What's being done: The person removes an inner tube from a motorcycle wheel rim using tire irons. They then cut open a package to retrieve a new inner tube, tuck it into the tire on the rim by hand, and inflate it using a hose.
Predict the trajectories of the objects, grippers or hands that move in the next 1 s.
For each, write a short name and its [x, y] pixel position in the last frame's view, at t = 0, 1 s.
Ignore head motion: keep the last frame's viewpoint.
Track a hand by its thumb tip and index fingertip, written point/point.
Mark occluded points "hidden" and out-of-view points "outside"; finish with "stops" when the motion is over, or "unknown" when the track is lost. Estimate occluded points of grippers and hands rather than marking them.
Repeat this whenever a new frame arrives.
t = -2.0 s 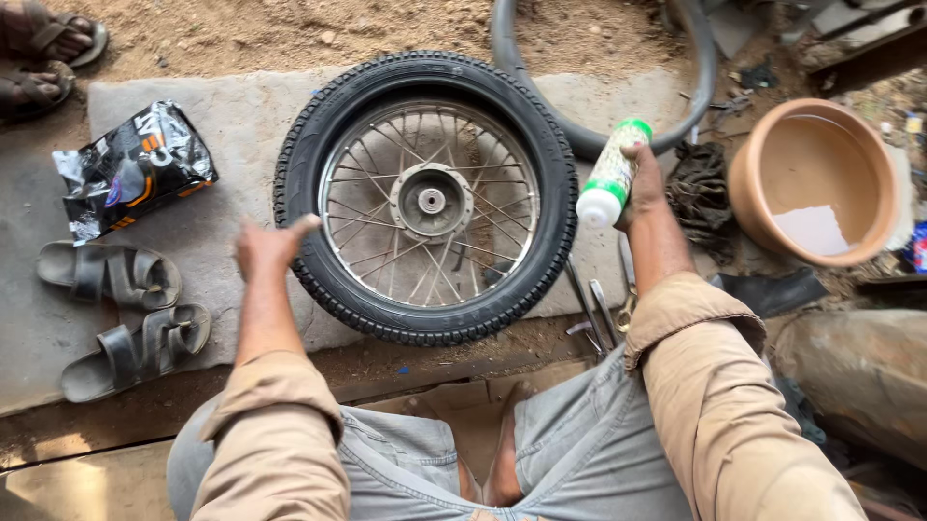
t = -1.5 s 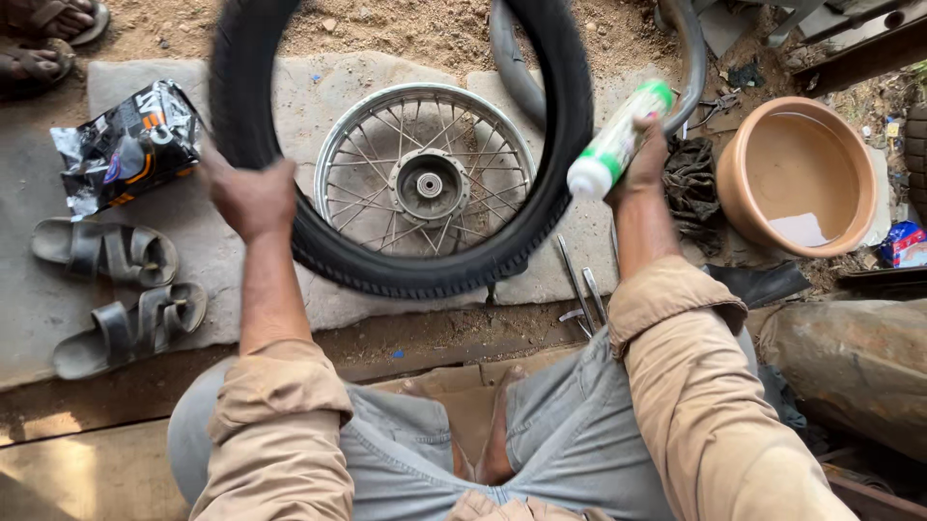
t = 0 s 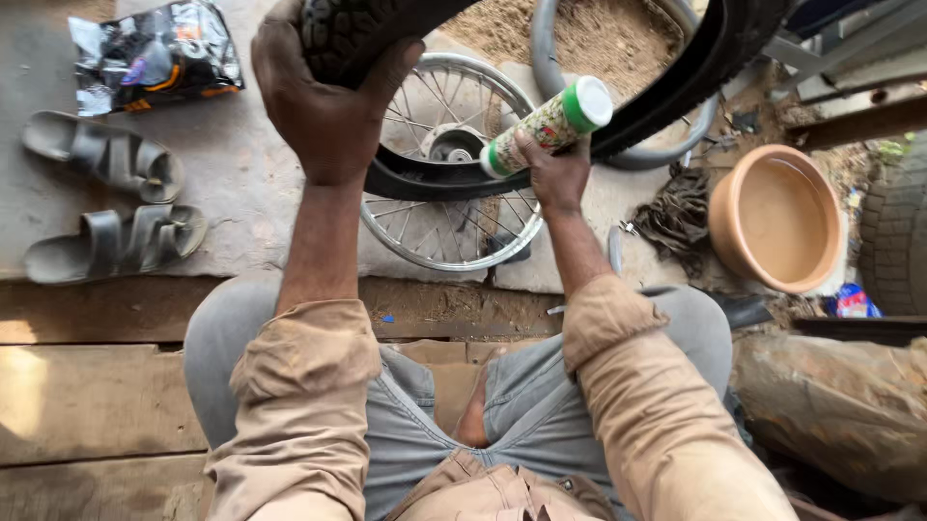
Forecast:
green and white powder bottle: [546, 127] [512, 137]
left hand: [418, 59]/[315, 13] [436, 71]/[331, 23]
right hand: [519, 136]/[560, 113] [513, 129]/[525, 120]

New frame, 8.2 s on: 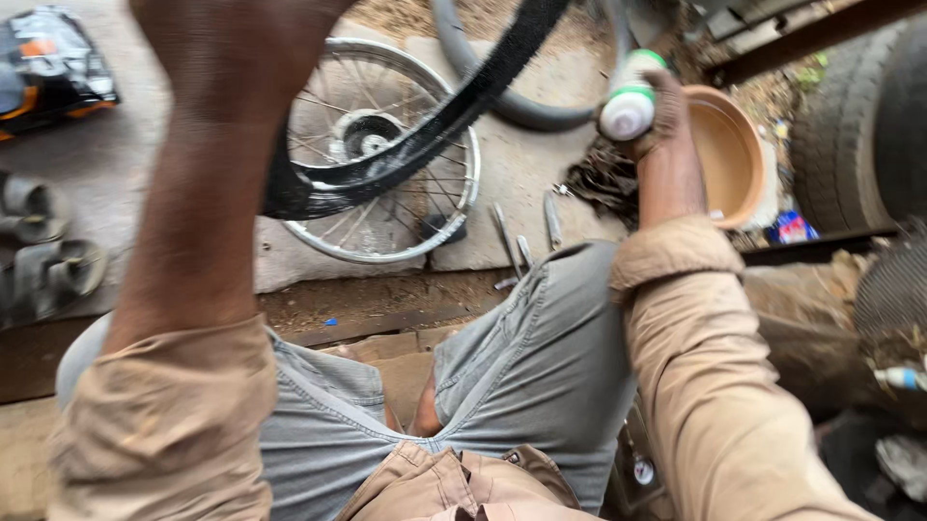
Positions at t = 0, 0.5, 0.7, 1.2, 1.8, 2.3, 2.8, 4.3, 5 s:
black motorcycle tire: hidden [346, 50] [317, 53] [262, 58] [356, 159] [358, 137] [349, 32] [363, 150] [353, 156]
green and white powder bottle: [633, 95] [565, 150] [562, 141] [569, 135] stops
steel tire iron with ring end: [526, 253] [526, 253] [526, 253] [526, 253] [526, 253] [526, 253] [526, 253] [545, 291] [493, 147]
right hand: [628, 78]/[627, 82] [585, 145]/[590, 135] [570, 132]/[577, 112] [478, 61]/[466, 73] [484, 142]/[519, 142] [520, 99]/[520, 118] outside [548, 290]/[556, 290] [475, 126]/[488, 133]

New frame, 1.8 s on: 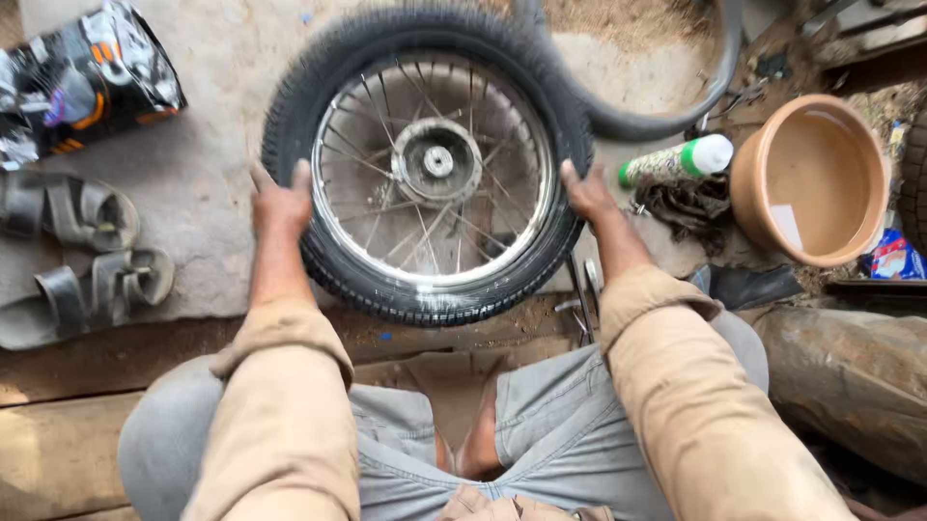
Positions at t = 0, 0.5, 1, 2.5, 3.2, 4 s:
black motorcycle tire: [427, 162] [435, 145] [473, 70] [434, 149] [422, 156] [442, 168]
steel tire iron with ring end: [594, 282] [594, 282] [594, 282] [614, 320] [601, 180] [634, 183]
left hand: [299, 151]/[239, 156] [256, 112]/[249, 119] outside [327, 157]/[267, 114] [305, 194]/[234, 153] [332, 150]/[258, 118]
right hand: [575, 150]/[614, 148] [638, 111]/[626, 127] outside [612, 309]/[620, 308] [570, 133]/[580, 138] [583, 165]/[597, 172]

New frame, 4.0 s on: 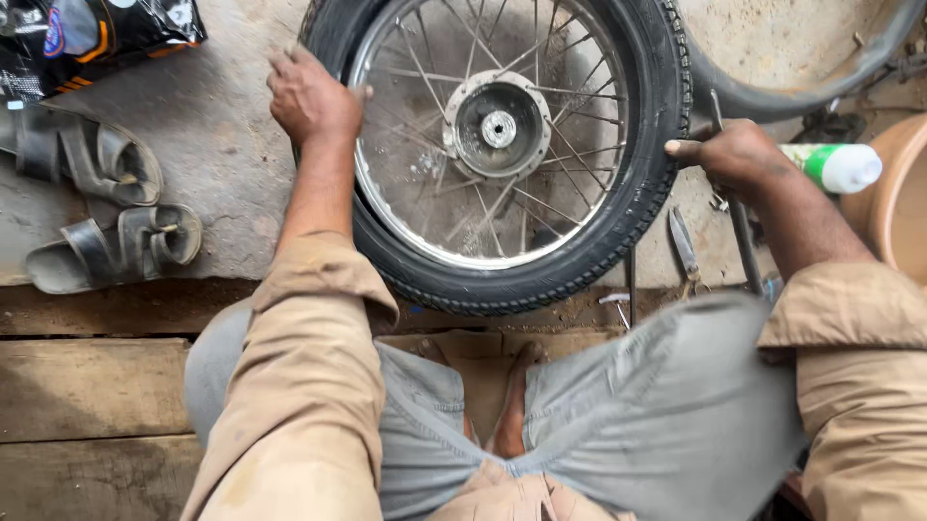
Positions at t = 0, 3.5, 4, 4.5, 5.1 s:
black motorcycle tire: [492, 130] hidden [472, 123] [481, 110] [461, 92]
spoked metal wheel rim: [497, 129] hidden [470, 120] [495, 115] [448, 93]
steel tire iron with ring end: [734, 203] [501, 319] [493, 319] [427, 272] [416, 274]
right hand: [665, 148]/[678, 155] [508, 341]/[516, 339] [485, 332]/[490, 330] [404, 275]/[408, 281] [429, 306]/[443, 299]

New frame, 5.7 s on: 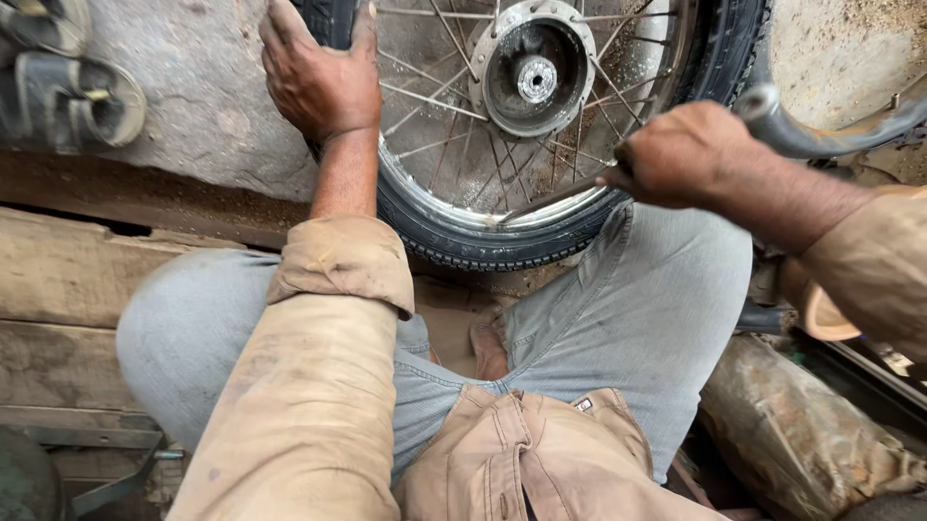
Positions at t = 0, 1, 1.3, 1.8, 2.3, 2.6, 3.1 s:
black motorcycle tire: [524, 72] [523, 91] [525, 91] [527, 90] [567, 48] [544, 68] [531, 70]
spoked metal wheel rim: [533, 74] [539, 98] [549, 88] [548, 86] [571, 64] [557, 74] [548, 68]
steel tire iron with ring end: [630, 166] [635, 172] [655, 287] [635, 315] [447, 269] [409, 265] [545, 233]
left hand: [369, 9]/outside [390, 22]/[305, 4] [396, 18]/[323, 13] [421, 19]/outside [407, 31]/outside [393, 52]/outside [371, 42]/outside
right hand: [607, 185]/[667, 183] [613, 201]/[641, 188] [697, 329]/[675, 287] [638, 326]/[634, 284] [454, 303]/[453, 296] [410, 317]/[421, 316] [574, 279]/[586, 250]

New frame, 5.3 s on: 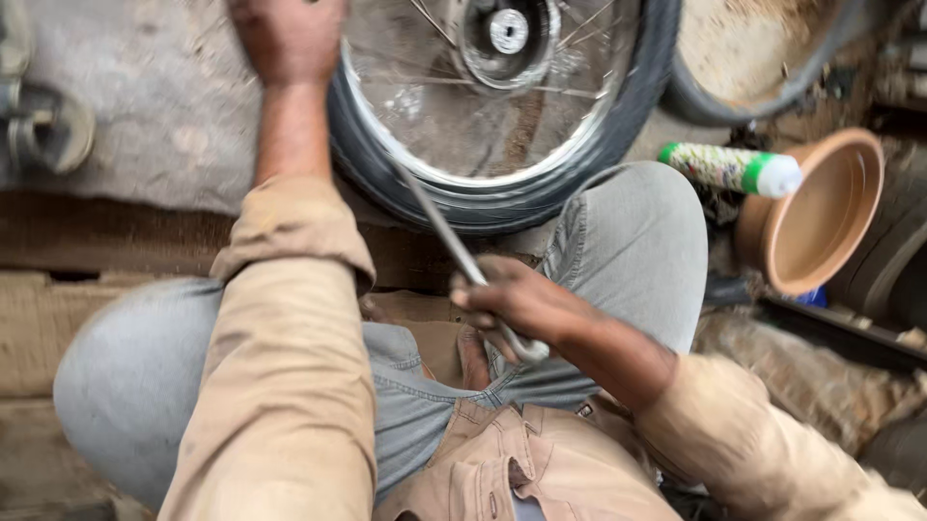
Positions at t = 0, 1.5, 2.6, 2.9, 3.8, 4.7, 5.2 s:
black motorcycle tire: hidden [462, 3] [470, 47] [472, 49] [496, 88] outside outside
spoked metal wheel rim: hidden [474, 12] [490, 29] [494, 32] [505, 64] outside outside
steel tire iron with ring end: [466, 263] [497, 146] [428, 255] [467, 216] hidden hidden hidden
right hand: [454, 294]/[457, 294] [509, 143]/[526, 139] [437, 304]/[449, 295] [484, 240]/[496, 235] [649, 294]/[657, 294] [588, 282]/[599, 283] [587, 320]/[599, 321]

